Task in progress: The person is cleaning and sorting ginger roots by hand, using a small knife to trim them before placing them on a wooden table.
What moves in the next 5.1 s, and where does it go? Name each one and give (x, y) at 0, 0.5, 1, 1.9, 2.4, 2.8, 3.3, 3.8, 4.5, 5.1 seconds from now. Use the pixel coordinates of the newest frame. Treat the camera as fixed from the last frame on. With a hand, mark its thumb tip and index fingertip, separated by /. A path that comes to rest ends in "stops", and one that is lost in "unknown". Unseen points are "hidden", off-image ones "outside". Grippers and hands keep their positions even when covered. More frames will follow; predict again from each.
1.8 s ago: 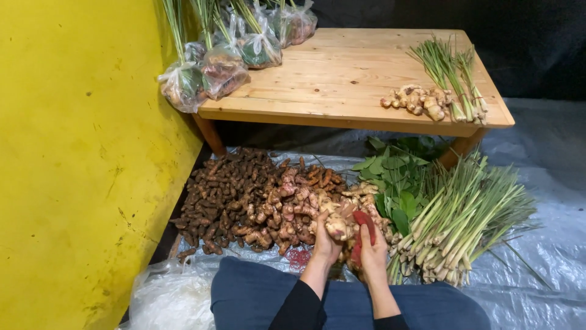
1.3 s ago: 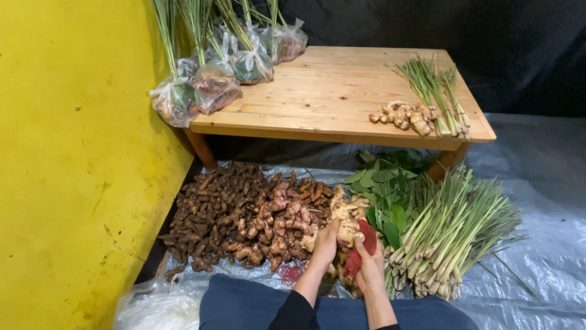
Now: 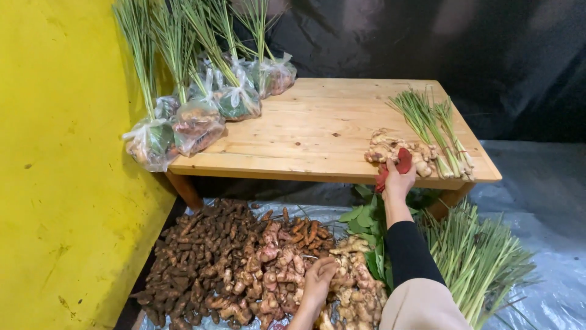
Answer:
red cloth: (395, 168) (372, 258) (362, 304) (338, 312) (352, 308) (371, 319) (353, 318) outside (342, 316) (354, 309)
branched yellowish ginger root: hidden hidden (341, 283) (324, 304) (338, 324) (335, 314) (338, 323) (339, 316) (329, 301) (335, 297)
left hand: (334, 267)/(335, 260) (343, 273)/(335, 261) (338, 278)/(339, 278) (332, 314)/(319, 303) outside/(334, 314) outside/(336, 312) outside/(342, 326) (340, 325)/(342, 308) (337, 310)/(323, 292) (338, 312)/(325, 288)
right hand: (391, 159)/(403, 154) (389, 240)/(379, 237) (376, 288)/(363, 283) (345, 307)/(335, 294) (359, 302)/(357, 307) (390, 295)/(367, 286) (347, 306)/(350, 294) (358, 297)/(351, 286) (342, 308)/(342, 290) (368, 284)/(365, 277)

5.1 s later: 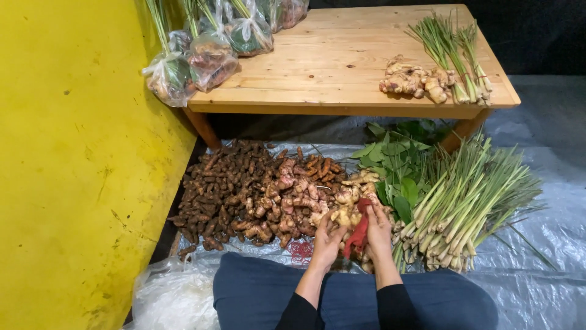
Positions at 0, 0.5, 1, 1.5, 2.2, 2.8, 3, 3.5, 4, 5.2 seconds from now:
red cloth: (359, 229) (344, 236) (345, 237) (354, 227) (349, 249) (347, 241) (349, 234) (357, 248) hidden (353, 231)
branched yellowish ginger root: (343, 217) (333, 214) (335, 218) (332, 221) (339, 220) (346, 226) (346, 218) (325, 226) (314, 222) (333, 217)
left hand: (345, 228)/(334, 211) (335, 219)/(327, 207) (339, 222)/(333, 207) (334, 223)/(332, 215) (345, 230)/(344, 222) (344, 234)/(351, 222) (358, 237)/(338, 207) (321, 220)/(318, 220) (307, 216)/(301, 214) (339, 229)/(330, 220)
right hand: (372, 208)/(370, 203) (339, 227)/(343, 219) (348, 215)/(352, 211) (362, 205)/(359, 201) (347, 215)/(346, 213) (361, 217)/(355, 211) (362, 219)/(361, 212) (366, 220)/(369, 219) (327, 249)/(337, 225) (355, 215)/(360, 199)

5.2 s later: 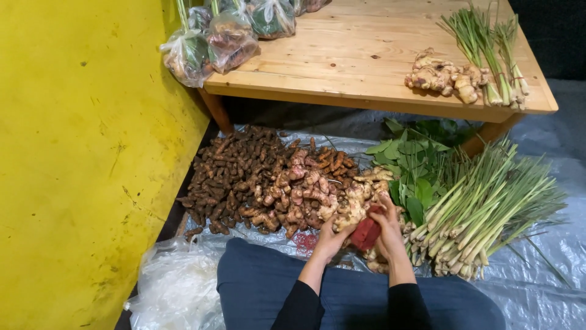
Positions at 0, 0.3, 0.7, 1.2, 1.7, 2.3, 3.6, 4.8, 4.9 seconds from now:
red cloth: (367, 230) (361, 221) (359, 214) (361, 226) (357, 219) (358, 222) (341, 224) (349, 231) (349, 229)
branched yellowish ginger root: (348, 215) (343, 222) (347, 228) (343, 225) (343, 224) (338, 220) (326, 212) stops
left hand: (353, 227)/(344, 217) (352, 232)/(345, 221) (354, 237)/(351, 225) (354, 232)/(346, 217) (354, 233)/(347, 220) (348, 218)/(341, 215) (325, 214)/(343, 215) (320, 213)/(329, 206) (324, 213)/(338, 205)
right hand: (372, 214)/(377, 199) (353, 219)/(362, 206) (353, 213)/(359, 205) (360, 212)/(362, 201) (356, 218)/(358, 207) (355, 215)/(360, 204) (346, 229)/(344, 214) (347, 231)/(354, 219) (348, 228)/(357, 221)

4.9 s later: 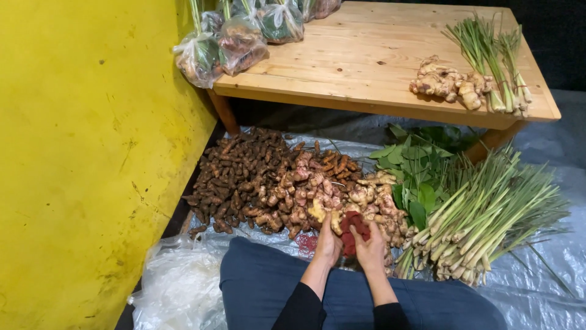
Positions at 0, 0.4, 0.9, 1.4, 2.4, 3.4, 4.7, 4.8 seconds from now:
red cloth: (353, 230) (371, 230) (370, 236) (377, 238) (367, 238) (371, 241) (375, 237) (378, 239)
branched yellowish ginger root: (327, 215) (334, 215) (333, 217) (337, 212) (344, 217) (359, 220) stops
left hand: (329, 214)/(343, 206) (335, 210)/(343, 205) (341, 219)/(351, 216) (350, 223)/(343, 210) (361, 233)/(352, 220) (362, 231)/(351, 209) stops
right hand: (352, 229)/(361, 223) (377, 220)/(381, 215) (368, 229)/(374, 218) (391, 226)/(382, 220) (372, 222)/(375, 225) (381, 225)/(377, 223) (383, 225)/(385, 226) (389, 226)/(390, 227)

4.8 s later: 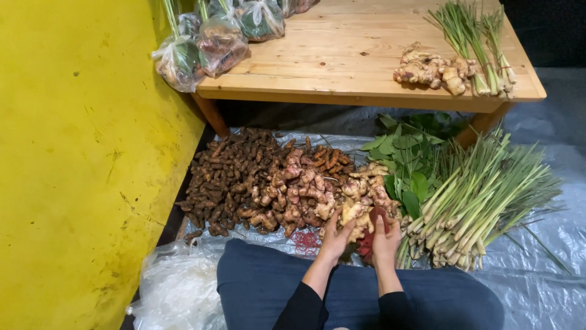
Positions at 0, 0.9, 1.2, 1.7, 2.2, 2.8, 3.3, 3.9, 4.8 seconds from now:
red cloth: (372, 232) (382, 216) (395, 185) (422, 103) (416, 130) (413, 113) (386, 208) (374, 241) (363, 238)
branched yellowish ginger root: (354, 215) (370, 184) (385, 145) (411, 58) (419, 56) stops
left hand: (354, 222)/(343, 208) (369, 197)/(349, 181) (382, 152)/(371, 144) (417, 68)/(399, 66) (426, 64)/(422, 55) (414, 87)/(410, 62) (345, 177)/(342, 170) (310, 200)/(310, 185) (330, 223)/(318, 215)
right hand: (382, 218)/(383, 220) (390, 205)/(396, 200) (401, 169)/(411, 169) (429, 85)/(442, 85) (422, 103)/(425, 102) (423, 102)/(434, 81) (396, 183)/(395, 188) (384, 228)/(374, 225) (374, 233)/(369, 220)

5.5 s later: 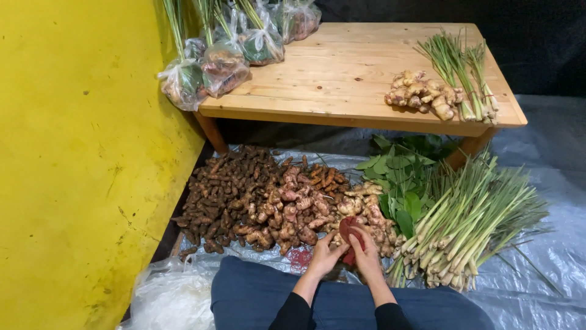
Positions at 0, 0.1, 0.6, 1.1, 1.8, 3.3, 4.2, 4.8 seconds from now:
red cloth: (350, 236) (350, 235) (364, 235) (357, 235) (340, 241) (351, 246) (336, 260) (360, 240)
chunky pale ginger root: (338, 240) (341, 241) (349, 238) (343, 232) (331, 238) (338, 236) (307, 234) (330, 241)
left hand: (347, 246)/(339, 231) (348, 250)/(341, 234) (348, 249)/(338, 232) (340, 234)/(336, 224) (331, 229)/(344, 230) (318, 226)/(334, 226) (306, 231)/(306, 216) (338, 239)/(332, 238)
right hand: (352, 237)/(350, 228) (354, 236)/(354, 227) (370, 221)/(367, 217) (361, 231)/(362, 226) (341, 238)/(342, 233) (357, 231)/(356, 229) (334, 252)/(338, 244) (358, 224)/(358, 215)

